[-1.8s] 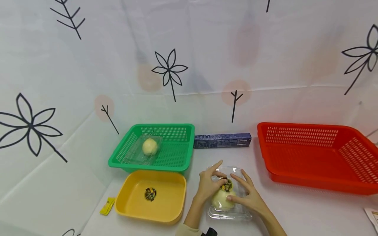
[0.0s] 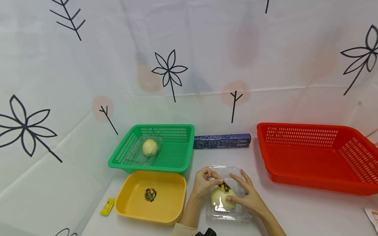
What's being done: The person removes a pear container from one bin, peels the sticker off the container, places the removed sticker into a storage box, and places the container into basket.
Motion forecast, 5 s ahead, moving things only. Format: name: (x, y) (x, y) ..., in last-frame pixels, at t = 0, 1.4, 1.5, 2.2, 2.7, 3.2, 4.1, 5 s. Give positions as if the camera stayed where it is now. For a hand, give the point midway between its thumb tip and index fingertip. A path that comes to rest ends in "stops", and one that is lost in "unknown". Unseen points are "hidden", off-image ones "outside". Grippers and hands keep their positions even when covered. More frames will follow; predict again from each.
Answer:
round black and yellow sticker: (224, 187) (222, 186) (221, 186) (220, 184) (220, 182) (219, 182) (218, 182) (166, 204)

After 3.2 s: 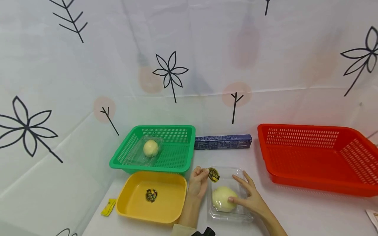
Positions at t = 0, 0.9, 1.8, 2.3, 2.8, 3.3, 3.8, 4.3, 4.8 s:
round black and yellow sticker: (219, 182) (218, 183) (167, 204) (169, 206) (170, 204) (169, 204) (168, 204) stops

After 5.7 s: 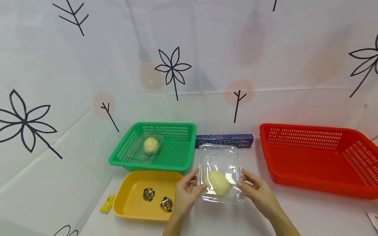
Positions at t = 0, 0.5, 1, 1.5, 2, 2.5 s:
clear plastic container with pear: (220, 173) (201, 154) (184, 142) (176, 137) (171, 142) (171, 147)
left hand: (208, 179) (189, 165) (175, 153) (165, 146) (161, 147) (162, 148)
right hand: (244, 178) (223, 163) (207, 150) (195, 144) (190, 144) (186, 146)

